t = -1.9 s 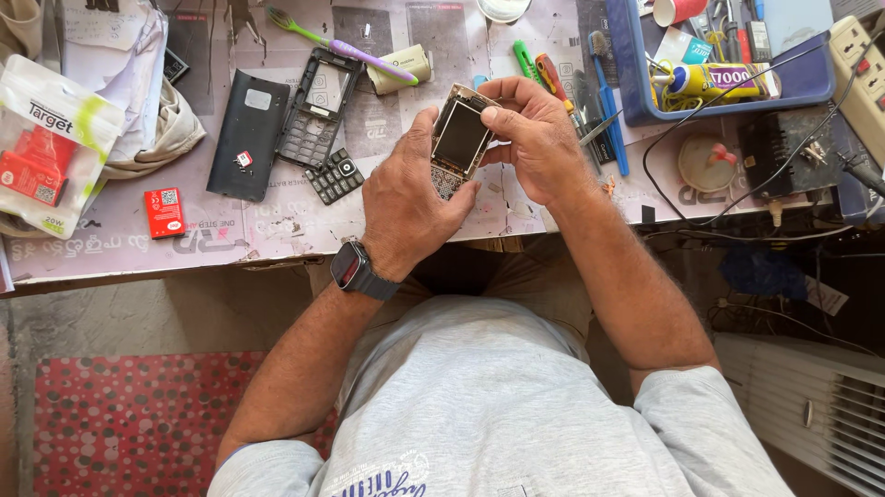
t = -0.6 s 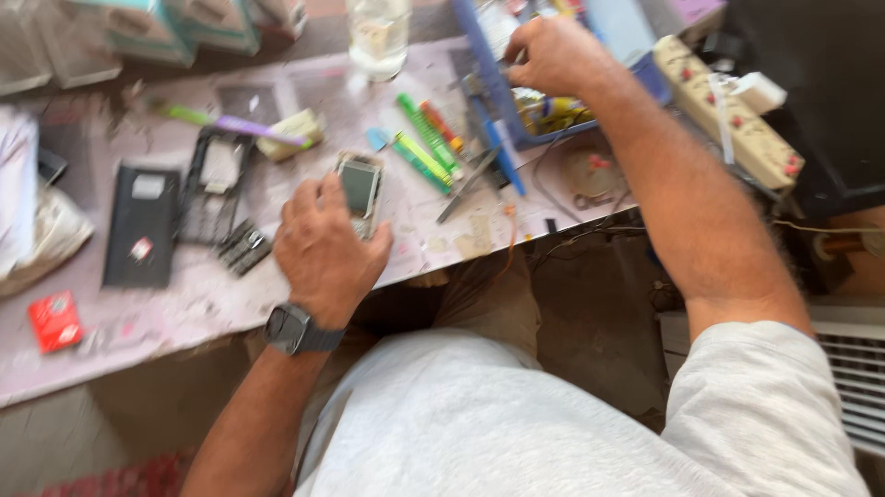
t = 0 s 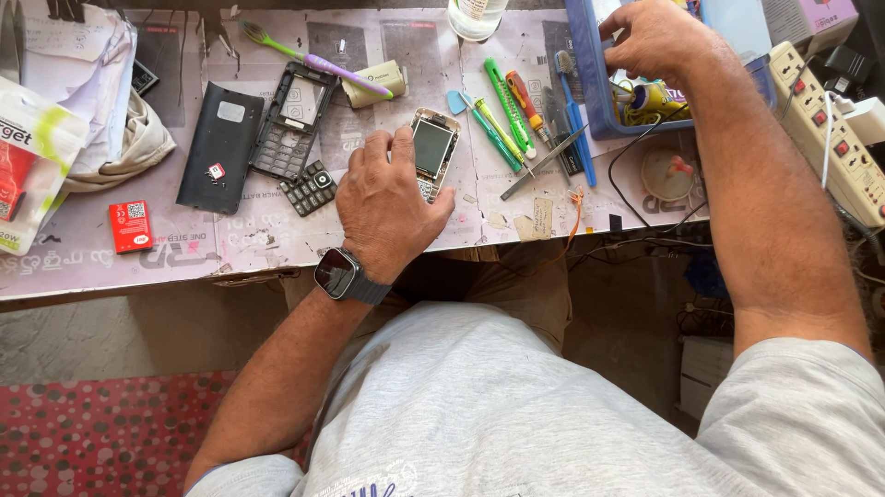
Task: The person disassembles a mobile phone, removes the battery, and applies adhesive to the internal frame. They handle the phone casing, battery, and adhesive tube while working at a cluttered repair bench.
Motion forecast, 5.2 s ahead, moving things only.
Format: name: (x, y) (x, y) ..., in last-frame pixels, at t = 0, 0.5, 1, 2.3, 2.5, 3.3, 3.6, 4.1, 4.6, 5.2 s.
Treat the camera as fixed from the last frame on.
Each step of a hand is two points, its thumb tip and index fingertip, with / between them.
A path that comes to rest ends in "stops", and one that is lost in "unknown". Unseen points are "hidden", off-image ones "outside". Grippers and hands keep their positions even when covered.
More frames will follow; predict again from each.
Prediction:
yellow T7000 adhesive tube: (661, 99) (661, 99) (670, 84) (531, 192) (532, 191) (555, 164) (514, 139) (474, 134) (497, 126) (512, 130)
small white tube cap: hidden hidden hidden (457, 181) (468, 194) (507, 235) hidden hidden hidden hidden
left hand: (448, 192)/(403, 129) (444, 191)/(406, 130) (445, 193)/(405, 131) (465, 185)/(461, 174) (458, 180)/(455, 168) (453, 179)/(403, 129) (451, 191)/(394, 142) (440, 184)/(411, 163) (438, 163)/(427, 140) (438, 169)/(426, 141)
right hand: (580, 66)/(582, 30) (656, 103)/(645, 68) (664, 102)/(640, 72) (520, 223)/(517, 181) (541, 221)/(527, 172) (525, 171)/(526, 165) (485, 147)/(485, 142) (449, 174)/(461, 133) (455, 168)/(475, 111) (469, 164)/(492, 127)

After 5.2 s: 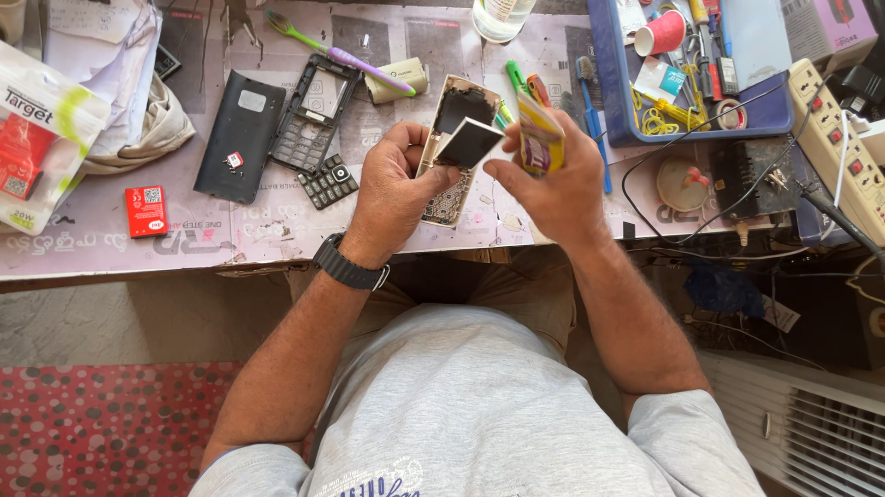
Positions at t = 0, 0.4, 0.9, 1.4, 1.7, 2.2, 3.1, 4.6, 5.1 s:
opened mobile phone body with screen: (456, 150) (461, 146) (469, 155) (464, 157) (459, 165) (452, 163) (430, 167) (472, 188) (472, 188)
yellow T7000 adhesive tube: (539, 135) (539, 236) (542, 243) (538, 226) (519, 181) (508, 181) (444, 217) (538, 153) (562, 157)
small white tube cap: hidden hidden hidden hidden hidden hidden hidden (460, 164) (476, 146)
left hand: (455, 170)/(445, 142) (465, 175)/(454, 140) (466, 182)/(461, 146) (465, 179)/(458, 152) (456, 179)/(453, 160) (445, 170)/(441, 152) (387, 173)/(417, 157) (458, 141)/(450, 154) (479, 128)/(461, 161)
right hand: (487, 168)/(513, 132) (480, 206)/(520, 193) (483, 212)/(523, 197) (482, 202)/(511, 187) (479, 188)/(500, 176) (471, 194)/(486, 173) (439, 219)/(440, 196) (520, 152)/(509, 119) (542, 150)/(538, 121)

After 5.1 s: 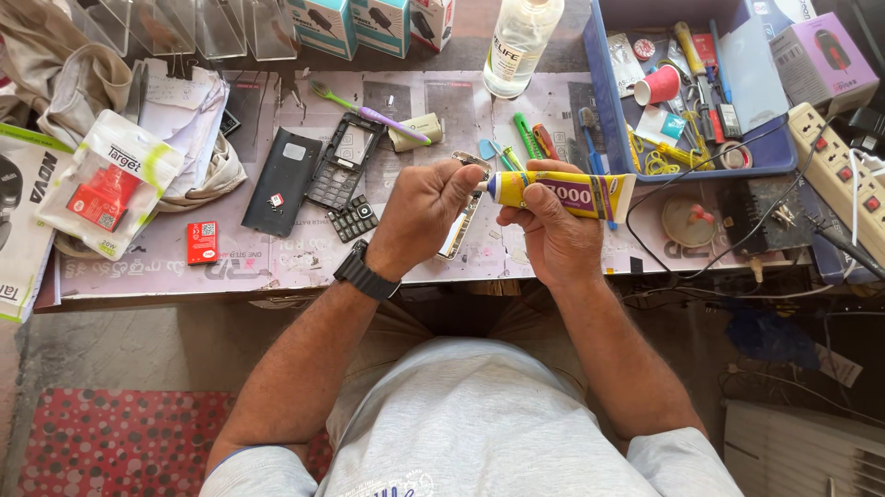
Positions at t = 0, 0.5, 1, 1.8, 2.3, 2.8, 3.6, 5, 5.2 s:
opened mobile phone body with screen: (462, 210) (462, 210) (462, 209) (462, 207) (470, 195) (460, 187) (462, 193) (413, 197) (408, 200)
yellow T7000 adhesive tube: (560, 195) (580, 201) (670, 199) (621, 209) (613, 209) (586, 204) (566, 194) (553, 219) (546, 224)
small white tube cap: (480, 186) hidden hidden (517, 210) stops
left hand: (482, 170)/(468, 199) (504, 188)/(488, 197) (508, 195)/(505, 198) (463, 200)/(421, 166) (470, 220)/(435, 183) (475, 202)/(441, 162) (457, 170)/(468, 171) (427, 222)/(463, 188) (425, 229)/(461, 193)
right hand: (540, 189)/(537, 163) (563, 196)/(558, 171) (668, 194)/(652, 171) (616, 205)/(600, 179) (607, 207)/(589, 183) (584, 198)/(566, 183) (563, 184)/(545, 169) (541, 234)/(536, 217) (533, 237)/(527, 222)

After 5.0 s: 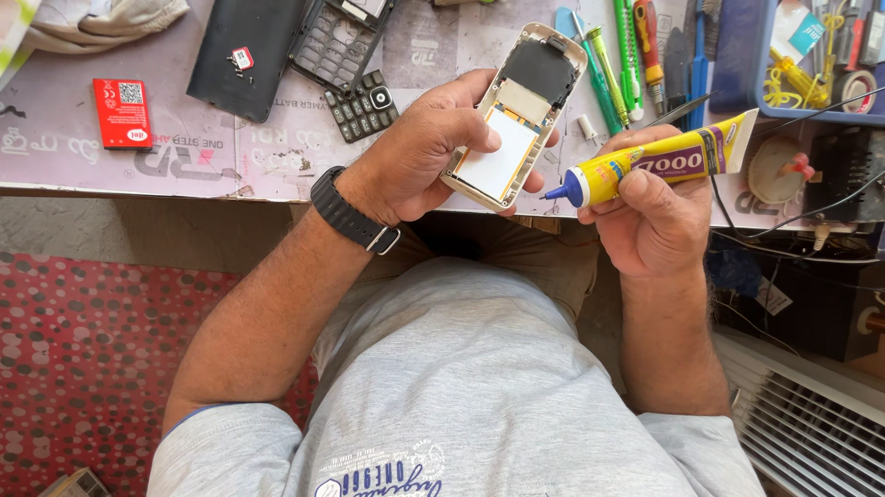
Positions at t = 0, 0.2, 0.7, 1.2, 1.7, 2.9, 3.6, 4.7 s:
yellow T7000 adhesive tube: (657, 162) (649, 168) (625, 172) (619, 162) (621, 167) (619, 172) (624, 162) (619, 169)
left hand: (486, 139)/(537, 90) (481, 149)/(533, 98) (479, 162)/(521, 75) stops
right hand: (636, 180)/(628, 152) (628, 185)/(617, 158) (591, 191)/(592, 165) (587, 175)/(588, 155) (585, 183)/(589, 158) (577, 185)/(587, 161) (581, 175)/(590, 149) (576, 182)/(583, 158)

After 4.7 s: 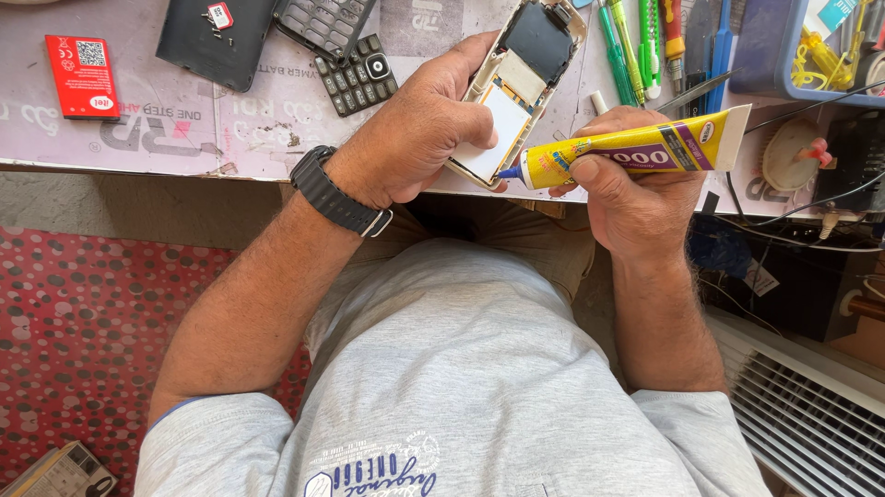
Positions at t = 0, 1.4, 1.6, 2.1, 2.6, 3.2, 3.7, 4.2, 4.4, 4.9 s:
yellow T7000 adhesive tube: (633, 150) (643, 143) (638, 146) (616, 121) (605, 113) (601, 112) (602, 108) (608, 100) stops
left hand: (490, 136)/(527, 43) (490, 136)/(533, 38) (490, 137)/(530, 38) (470, 19)/(541, 70) (464, 15)/(539, 68) stops
right hand: (586, 163)/(595, 137) (596, 158)/(608, 123) (592, 159)/(601, 131) (576, 137)/(580, 115) (558, 125)/(570, 94) (556, 127)/(565, 91) (554, 122)/(562, 88) (559, 116)/(567, 80) stops

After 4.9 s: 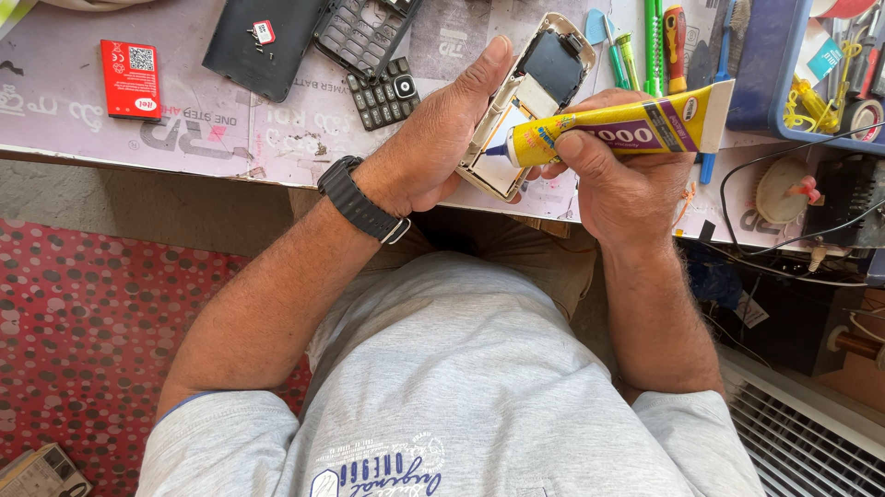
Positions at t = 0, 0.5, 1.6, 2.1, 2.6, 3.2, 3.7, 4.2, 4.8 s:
yellow T7000 adhesive tube: (618, 130) (621, 125) (674, 159) (660, 160) (635, 167) (635, 164) (634, 163) (635, 161) (659, 163)
left hand: (489, 49)/(552, 96) (488, 49)/(552, 89) (486, 45)/(546, 80) (487, 51)/(551, 87) (487, 57)/(540, 73) (489, 53)/(540, 73) (480, 57)/(528, 73) (484, 57)/(535, 71) (488, 51)/(551, 80)
right hand: (570, 143)/(583, 111) (575, 137)/(584, 111) (675, 166)/(651, 153) (653, 166)/(635, 147) (605, 175)/(609, 150) (604, 173)/(608, 147) (603, 172)/(609, 145) (601, 168)/(608, 145) (642, 171)/(629, 156)

